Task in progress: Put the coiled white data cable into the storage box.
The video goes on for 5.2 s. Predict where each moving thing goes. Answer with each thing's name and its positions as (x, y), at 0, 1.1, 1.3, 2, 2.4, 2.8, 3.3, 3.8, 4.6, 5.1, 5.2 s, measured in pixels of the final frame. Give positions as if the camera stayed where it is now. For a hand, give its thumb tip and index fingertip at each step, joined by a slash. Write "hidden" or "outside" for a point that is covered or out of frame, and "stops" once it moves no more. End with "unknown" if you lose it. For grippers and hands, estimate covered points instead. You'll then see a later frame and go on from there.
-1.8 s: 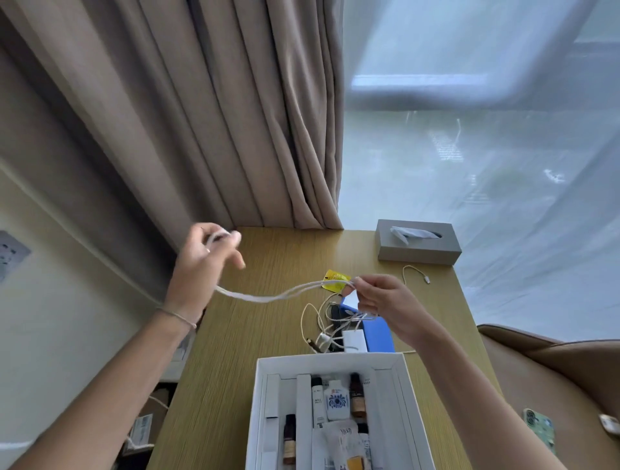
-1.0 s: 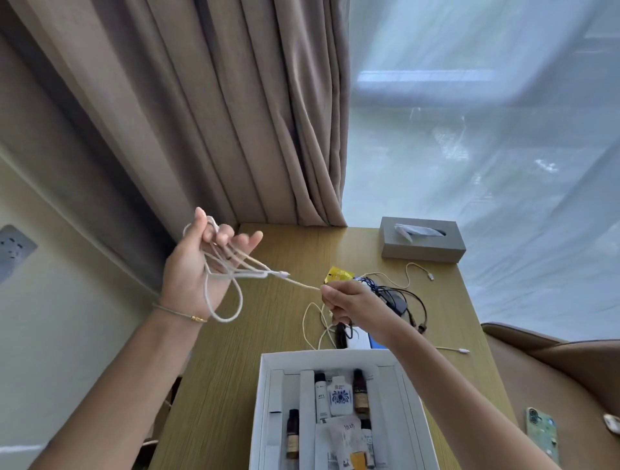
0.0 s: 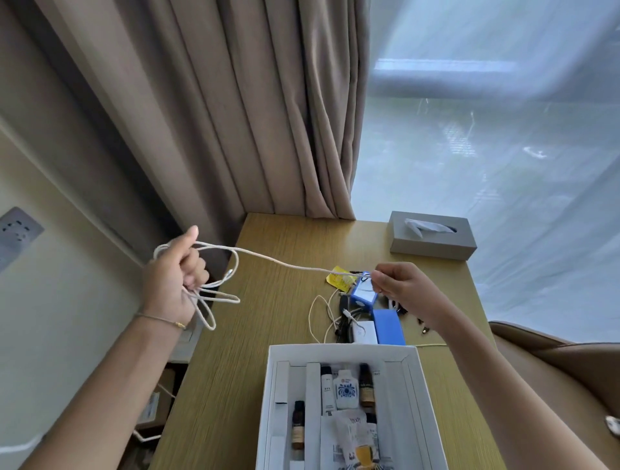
white data cable: (205, 271) (289, 317) (311, 337) (347, 354) (359, 399) (366, 399) (369, 400) (385, 401) stops
off-white data cable: (344, 318) (344, 318) (344, 318) (344, 318) (344, 318) (344, 318) (344, 318) (344, 318) (363, 315) (322, 265) (294, 246)
left hand: (197, 233)/(173, 264) (290, 274)/(293, 290) (341, 301)/(333, 314) (340, 303)/(350, 336) (364, 347)/(361, 363) (327, 373)/(335, 375) (338, 393)/(344, 392) (349, 328)/(358, 331) (358, 308)/(357, 318) (324, 230)/(328, 244) (285, 199)/(291, 217)
right hand: (370, 273)/(380, 292) (342, 292)/(340, 311) (323, 301)/(336, 316) (325, 369)/(322, 323) (349, 412)/(352, 404) (356, 402)/(353, 404) (364, 401)/(390, 361) (394, 338)/(392, 340) (345, 331)/(340, 302) (338, 308)/(337, 316) (349, 312)/(344, 321)

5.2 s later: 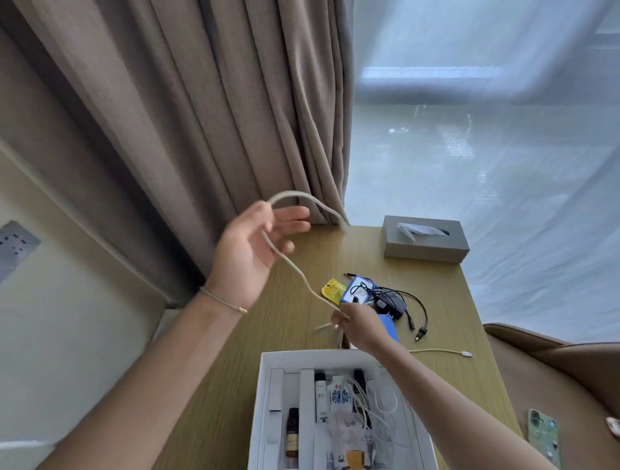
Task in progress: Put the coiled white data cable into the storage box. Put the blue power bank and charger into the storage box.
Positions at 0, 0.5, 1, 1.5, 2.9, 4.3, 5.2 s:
off-white data cable: (281, 254) (267, 286) (286, 276) (203, 282) (339, 394) (341, 424) (341, 424)
left hand: (268, 209)/(274, 226) (240, 257)/(255, 267) (275, 272)/(286, 290) (172, 238)/(180, 250) (327, 342)/(322, 363) (344, 326)/(347, 328) (336, 311)/(339, 316)
right hand: (341, 318)/(337, 327) (314, 290)/(321, 303) (281, 301)/(293, 306) (327, 306)/(322, 316) (359, 362)/(349, 373) (391, 323)/(392, 315) (376, 328)/(383, 305)

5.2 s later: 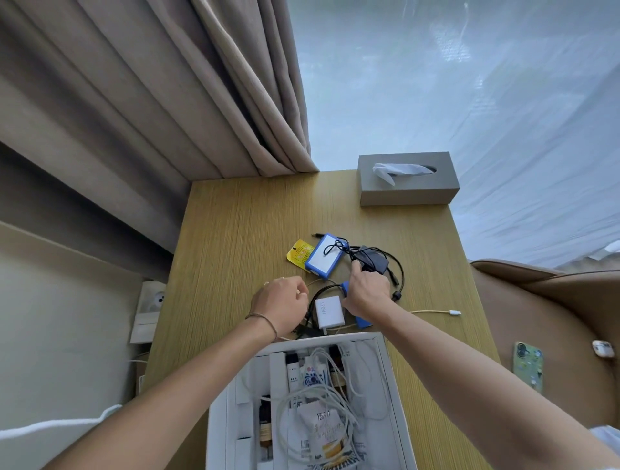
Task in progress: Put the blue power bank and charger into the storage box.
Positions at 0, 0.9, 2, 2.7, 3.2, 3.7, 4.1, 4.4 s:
plain blue power bank: (356, 304) (400, 273) (380, 294) (351, 427) (348, 440) stops
blue power bank with white label: (325, 256) (333, 249) (266, 272) (203, 374) (245, 406) (268, 420) (287, 412) (289, 411)
left hand: (299, 290)/(305, 294) (339, 264)/(324, 233) (265, 270)/(256, 241) (201, 377)/(208, 345) (252, 409)/(248, 375) (280, 426)/(274, 393) (299, 412)/(280, 388) (303, 416)/(278, 384)
right hand: (352, 296)/(360, 269) (389, 263)/(406, 238) (364, 280)/(387, 248) (319, 417)/(342, 392) (318, 430)/(347, 391) (324, 402)/(344, 340) (343, 377)/(338, 360) (347, 384)/(348, 373)

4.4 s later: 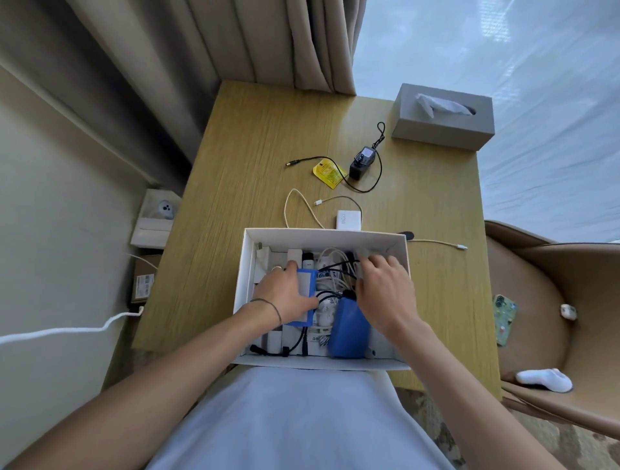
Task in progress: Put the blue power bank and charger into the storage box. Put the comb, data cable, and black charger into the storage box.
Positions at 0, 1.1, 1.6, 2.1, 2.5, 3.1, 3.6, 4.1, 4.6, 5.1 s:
blue power bank with white label: (301, 297) (285, 304) stops
white charger block: (349, 220) (348, 232) (346, 198) (366, 190) (368, 191) (342, 228) (337, 262) (343, 268) stops
yellow packet: (328, 172) (328, 172) (328, 172) (328, 172) (331, 171) (310, 185) (294, 266) (317, 287) stops
black comb: (406, 235) (406, 235) (406, 235) (406, 235) (406, 235) (406, 235) (406, 235) (406, 235) (406, 235) (375, 236)
left hand: (317, 298)/(295, 272) (301, 230)/(305, 231) (308, 179)/(313, 183) (337, 171)/(312, 160) (345, 174)/(320, 159) (313, 177)/(310, 173) (286, 257)/(297, 238) (308, 270)/(312, 267) (336, 237)/(344, 235) (356, 209)/(364, 210)
right hand: (363, 275)/(364, 268) (341, 218)/(351, 208) (340, 188)/(349, 193) (366, 182)/(362, 183) (370, 182)/(364, 184) (339, 222)/(337, 215) (327, 263)/(345, 248) (361, 252)/(362, 252) (435, 231)/(428, 230) (397, 244)/(404, 235)

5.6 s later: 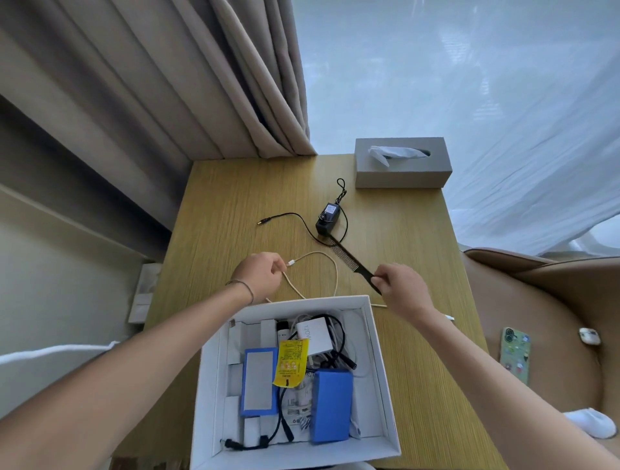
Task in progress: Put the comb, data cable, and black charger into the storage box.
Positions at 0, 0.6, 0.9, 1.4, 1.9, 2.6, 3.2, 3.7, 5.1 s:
thin cream data cable: (308, 286) (308, 286) (282, 276) (276, 283) (244, 292) (183, 214) (237, 254) (302, 308) (311, 336)
black comb: (355, 264) (318, 275) (307, 327) (286, 396) (281, 436) stops
left hand: (275, 269)/(284, 270) (282, 271)/(286, 272) (288, 273)/(291, 270) (288, 277)/(286, 281) (293, 261)/(295, 250) (149, 206)/(161, 196) (326, 276)/(328, 265) (274, 304)/(278, 335) (302, 232)/(307, 228)
right hand: (374, 276)/(375, 282) (342, 294)/(344, 306) (337, 339)/(339, 345) (317, 346)/(327, 369) (263, 290)/(276, 242) (337, 226)/(330, 246) (259, 197)/(274, 232) (344, 296)/(341, 318) (351, 223)/(344, 216)

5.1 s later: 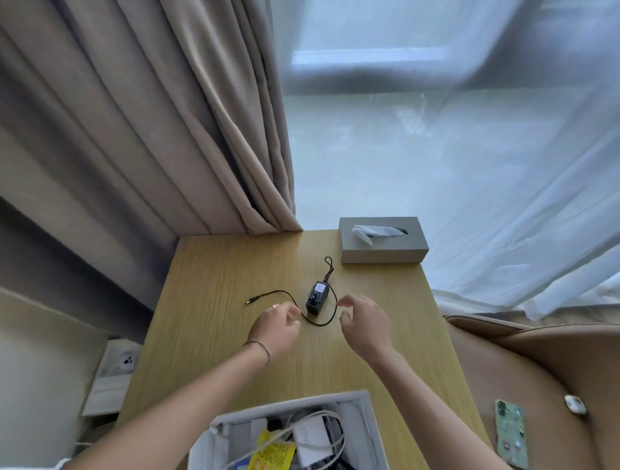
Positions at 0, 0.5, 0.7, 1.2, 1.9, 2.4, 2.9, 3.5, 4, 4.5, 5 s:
black charger with cord: (318, 297) (320, 292) (321, 292) (324, 302) (288, 465) (272, 444) (252, 442) outside (285, 461) outside outside
left hand: (296, 319)/(300, 314) (324, 301)/(314, 286) (323, 299)/(318, 288) (323, 305)/(317, 293) (286, 439)/(295, 442) (269, 414)/(256, 420) (240, 414)/(259, 418) (283, 457)/(270, 456) (268, 448)/(265, 454) (214, 460)/(225, 463) (200, 467)/(211, 465)
right hand: (344, 310)/(336, 302) (355, 311)/(346, 304) (355, 308)/(347, 301) (348, 308)/(339, 331) (309, 417)/(331, 434) (290, 423)/(303, 454) outside (304, 447)/outside (289, 457)/outside outside outside

